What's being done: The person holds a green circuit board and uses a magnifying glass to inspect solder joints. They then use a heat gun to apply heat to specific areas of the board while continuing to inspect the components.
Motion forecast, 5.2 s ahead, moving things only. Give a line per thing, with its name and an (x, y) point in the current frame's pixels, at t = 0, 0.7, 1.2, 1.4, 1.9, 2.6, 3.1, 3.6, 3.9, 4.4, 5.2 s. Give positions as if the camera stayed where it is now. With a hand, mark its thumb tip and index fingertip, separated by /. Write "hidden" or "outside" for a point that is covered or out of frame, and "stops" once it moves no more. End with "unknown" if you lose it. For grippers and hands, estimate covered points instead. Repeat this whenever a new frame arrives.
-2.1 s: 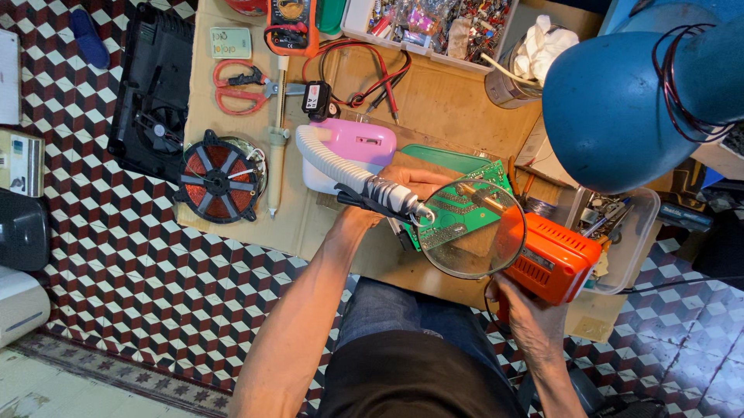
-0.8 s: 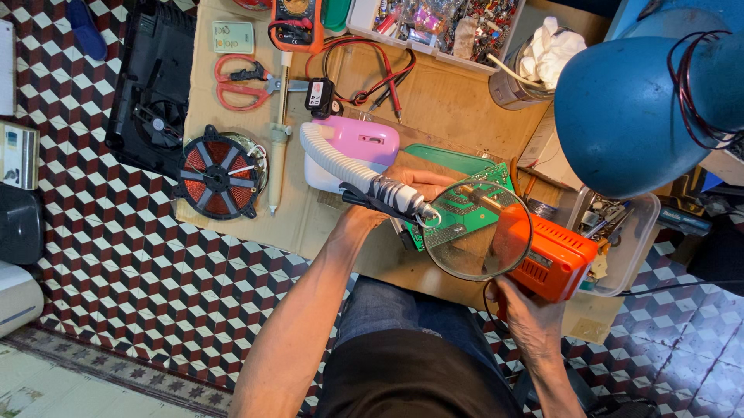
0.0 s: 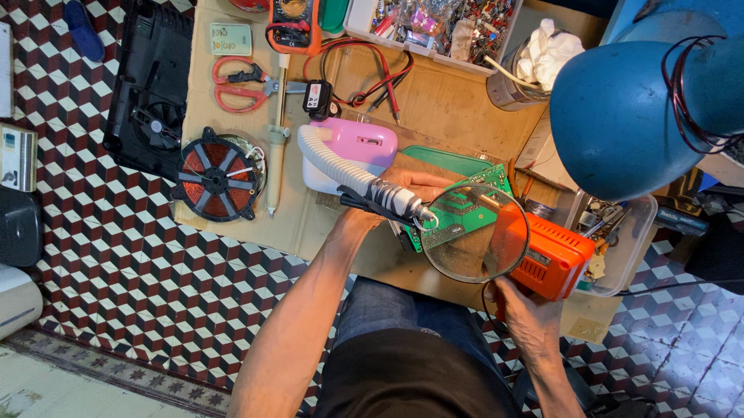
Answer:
orange soldering gun: (546, 257) (555, 259) (549, 255) (547, 256) (544, 255) (545, 254) (543, 255) (579, 264) (595, 280) (601, 303) (591, 301)
right hand: (497, 278)/(501, 268) (498, 276)/(503, 266) (496, 274)/(499, 265) (495, 274)/(498, 264) (494, 274)/(497, 266) (495, 275)/(497, 265) (493, 275)/(496, 265) (522, 272)/(531, 256) (536, 281)/(540, 267) (540, 300)/(545, 285) (531, 300)/(537, 285)

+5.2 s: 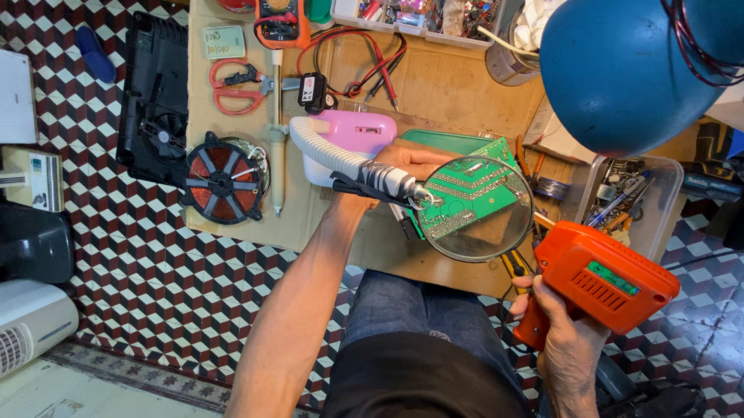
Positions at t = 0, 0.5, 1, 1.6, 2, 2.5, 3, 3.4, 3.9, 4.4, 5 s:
green circuit board: (467, 190) (469, 192) (472, 194) (487, 193) (525, 208) (495, 181) (483, 188) (497, 189) (505, 204) (507, 231) (542, 213)
orange soldering gun: (604, 279) (604, 279) (615, 281) (679, 242) (674, 217) (664, 201) stops
left hand: (445, 174)/(462, 160) (448, 172)/(465, 159) (436, 192)/(452, 164) (474, 165)/(481, 162) (528, 177)/(530, 183) (466, 156)/(467, 152) (457, 164)/(467, 161) (470, 175)/(484, 158) (509, 188)/(533, 177) (517, 229)/(521, 210) (542, 198)/(555, 180)
right hand: (541, 281)/(548, 265) (539, 281)/(548, 264) (546, 285)/(543, 274) (670, 241)/(634, 241) (685, 213)/(644, 211) (603, 252)/(595, 241) (539, 202)/(523, 194) (543, 204)/(537, 182) (520, 215)/(520, 204) (523, 241)/(513, 221) (519, 227)/(510, 214)

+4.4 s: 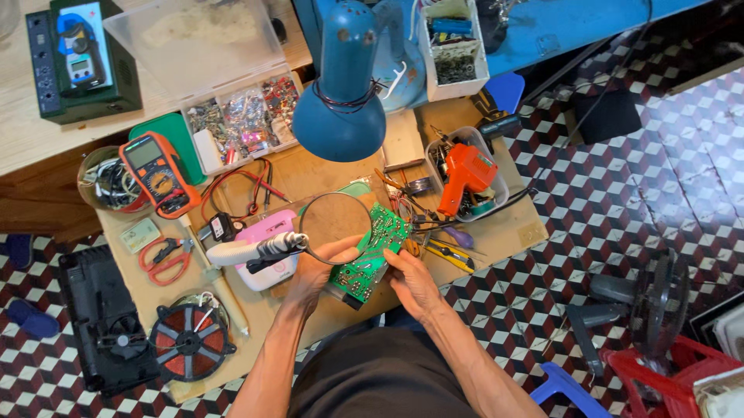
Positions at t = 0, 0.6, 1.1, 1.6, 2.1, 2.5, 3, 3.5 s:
green circuit board: (370, 254) (357, 230) (359, 227) (342, 243) (341, 240) (346, 240) stops
black power cord: (439, 224) (439, 224) (437, 224) (432, 231) (438, 235) (435, 240) (438, 230) (453, 230)
left hand: (355, 249)/(363, 236) (340, 223)/(356, 208) (342, 217)/(348, 216) (305, 253)/(302, 249) (306, 250)/(303, 249) (307, 249)/(303, 249) (321, 240)/(315, 243) (320, 258)/(319, 253)
right hand: (391, 253)/(380, 245) (395, 246)/(387, 242) (446, 224)/(438, 222) (441, 228)/(440, 232) (405, 256)/(406, 267) (413, 247)/(412, 266) (440, 233)/(431, 238) (479, 231)/(486, 224)

